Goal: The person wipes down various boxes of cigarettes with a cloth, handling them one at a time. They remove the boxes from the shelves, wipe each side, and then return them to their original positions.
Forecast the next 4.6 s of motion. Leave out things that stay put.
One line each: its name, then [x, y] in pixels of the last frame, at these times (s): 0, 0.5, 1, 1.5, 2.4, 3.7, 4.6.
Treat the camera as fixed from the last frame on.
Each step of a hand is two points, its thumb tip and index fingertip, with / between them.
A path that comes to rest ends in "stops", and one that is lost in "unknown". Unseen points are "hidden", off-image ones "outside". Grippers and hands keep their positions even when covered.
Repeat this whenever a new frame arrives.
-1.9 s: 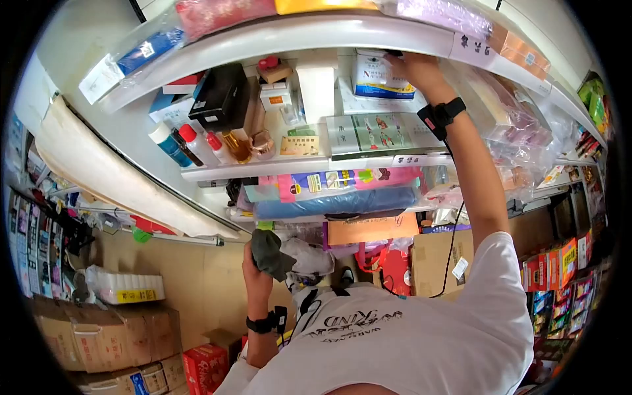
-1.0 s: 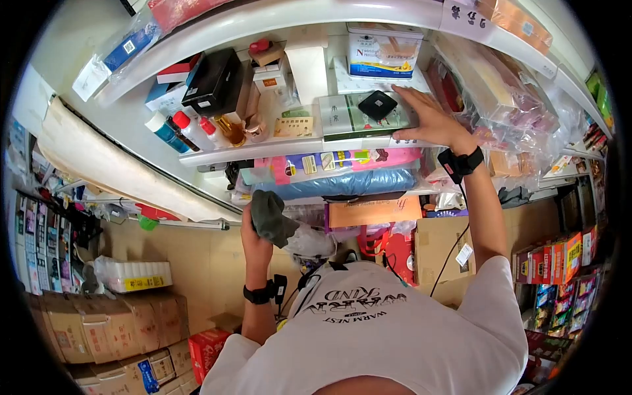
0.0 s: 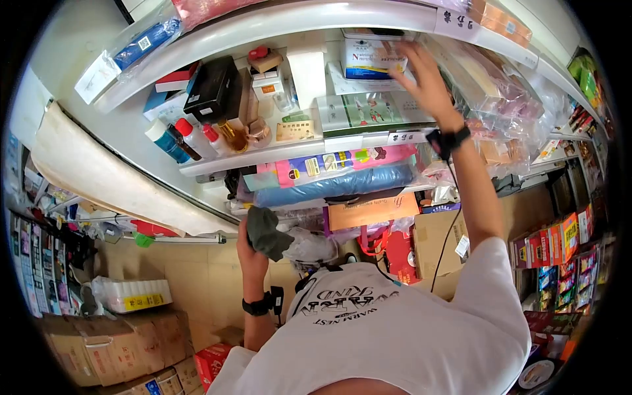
dark green cloth: [267, 233] [265, 211] [332, 142] [353, 199] [314, 212] [260, 217] [309, 263]
green and white cigarette carton: [373, 113] [374, 95] [343, 196] [406, 142] [352, 186] [331, 195] hidden
left hand: [270, 230]/[256, 212] [266, 213]/[253, 191] [340, 162]/[329, 124] [358, 210]/[355, 182] [324, 215]/[321, 192] [299, 230]/[257, 195] [317, 256]/[319, 221]
right hand: [395, 70]/[399, 41] [416, 109]/[418, 90] [362, 212]/[366, 199] [411, 186]/[402, 173] [354, 230]/[342, 194] [360, 165]/[335, 156] [343, 223]/[338, 192]

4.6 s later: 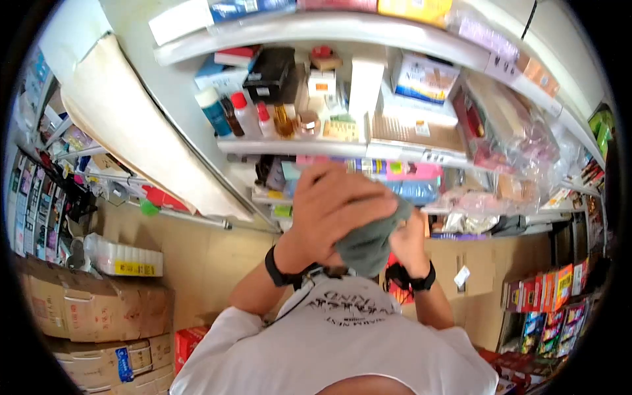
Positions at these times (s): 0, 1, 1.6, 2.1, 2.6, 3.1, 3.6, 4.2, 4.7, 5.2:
dark green cloth: [371, 237] [112, 133] outside [272, 215] [335, 229] [344, 211] [318, 153] [288, 123] [190, 166] [325, 214]
gold dotted cigarette carton with leaf logo: [417, 133] [417, 133] [417, 133] [417, 133] [421, 134] [401, 129] [454, 146] [414, 146] [296, 190] [244, 156]
left hand: [377, 232]/[390, 199] [100, 96]/[45, 113] [224, 5]/outside [263, 201]/[253, 182] [329, 227]/[339, 205] [341, 211]/[350, 191] [325, 150]/[301, 117] [289, 116]/[263, 66] [220, 141]/[171, 128] [339, 226]/[350, 208]
right hand: [379, 220]/[382, 189] [475, 76]/[476, 54] outside [441, 141]/[450, 132] [451, 131]/[462, 129] [441, 116]/[434, 115] [491, 169]/[482, 154] [483, 191]/[471, 165] [387, 224]/[395, 210] [350, 210]/[343, 184]

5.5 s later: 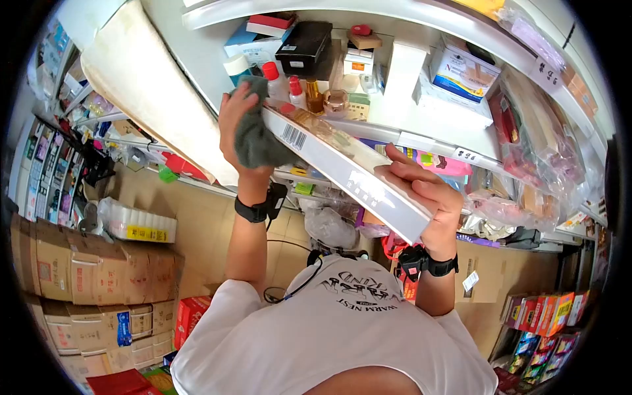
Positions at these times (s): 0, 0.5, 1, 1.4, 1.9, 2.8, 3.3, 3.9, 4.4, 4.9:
dark green cloth: [257, 130] [378, 168] [261, 125] [304, 108] [256, 132] [375, 175] [329, 162] [129, 263] outside outside
gold dotted cigarette carton with leaf logo: [346, 173] [324, 119] [366, 125] [364, 140] [335, 142] [403, 161] [428, 180] [158, 56] outside hidden
left hand: [270, 117]/[252, 93] [394, 199]/[405, 163] [252, 106]/[238, 75] [322, 138]/[319, 74] [280, 120]/[245, 97] [364, 199]/[382, 157] [331, 167]/[323, 119] [135, 187]/[103, 200] unknown
right hand: [396, 217]/[407, 181] [436, 176]/[424, 140] [466, 160]/[446, 135] [448, 152]/[430, 129] [409, 165]/[385, 155] [453, 160]/[399, 130] [441, 173]/[422, 140] [419, 143]/[407, 123] [441, 161]/[427, 158] [462, 175]/[452, 172]

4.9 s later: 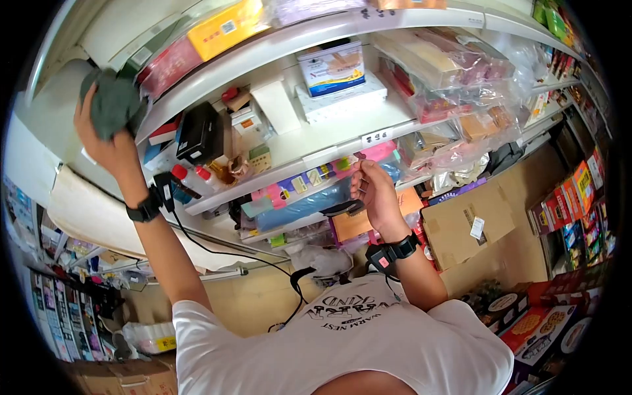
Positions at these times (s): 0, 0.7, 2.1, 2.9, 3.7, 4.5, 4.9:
dark green cloth: [114, 103] [293, 227] [370, 230] [402, 253] [437, 159] [425, 57] [430, 61]
left hand: [118, 96]/[108, 67] [278, 225]/[277, 216] [365, 223]/[363, 210] [401, 246]/[396, 235] [438, 157]/[424, 136] [434, 50]/[421, 41] [433, 53]/[424, 41]
right hand: [367, 163]/[357, 166] [410, 183]/[407, 200] [492, 232]/[490, 228] [483, 140]/[475, 143] [513, 98]/[507, 78] [469, 82]/[473, 61] [468, 81]/[474, 61]

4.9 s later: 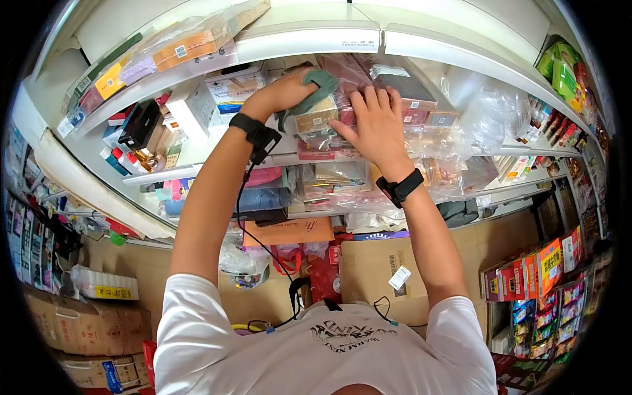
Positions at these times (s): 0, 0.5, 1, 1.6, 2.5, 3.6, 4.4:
dark green cloth: [315, 91] [315, 126] [317, 116] [302, 109] [290, 140] [292, 164] [321, 149]
plastic-wrapped bundle of cigarette cartons: [373, 94] [373, 94] [361, 91] [361, 93] [367, 118] [373, 120] [368, 140]
left hand: [315, 82]/[320, 69] [302, 139]/[315, 105] [303, 107]/[306, 79] [298, 94]/[287, 77] [285, 134]/[281, 111] [286, 159]/[277, 135] [306, 159]/[314, 133]
right hand: [337, 118]/[356, 93] [343, 124]/[344, 94] [422, 81]/[421, 82] [442, 83]/[438, 92] [459, 138]/[469, 123] [427, 175]/[471, 174] [414, 182]/[393, 164]

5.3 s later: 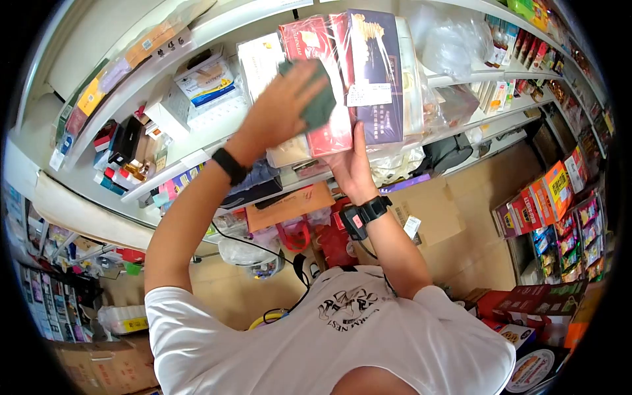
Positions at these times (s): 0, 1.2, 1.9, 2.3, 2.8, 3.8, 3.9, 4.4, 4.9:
dark green cloth: [313, 95] [274, 164] [292, 173] [300, 174] [302, 172] [297, 179] [296, 188] [288, 201] [265, 187]
plastic-wrapped bundle of cigarette cartons: [334, 87] [333, 86] [335, 83] [335, 87] [337, 88] [336, 90] [331, 95] [321, 101] [305, 92]
left hand: [301, 112]/[326, 75] [265, 152]/[263, 138] [291, 136]/[278, 129] [290, 133]/[284, 129] [294, 132]/[284, 129] [291, 145]/[281, 137] [290, 154]/[279, 145] [276, 170]/[265, 163] [250, 138]/[239, 133]
right hand: [363, 119]/[339, 108] [367, 117]/[341, 109] [366, 115]/[344, 108] [364, 116]/[367, 105] [418, 110]/[390, 104] [407, 116]/[391, 109] [409, 120]/[392, 112] [406, 130]/[394, 120] [398, 96]/[380, 94]

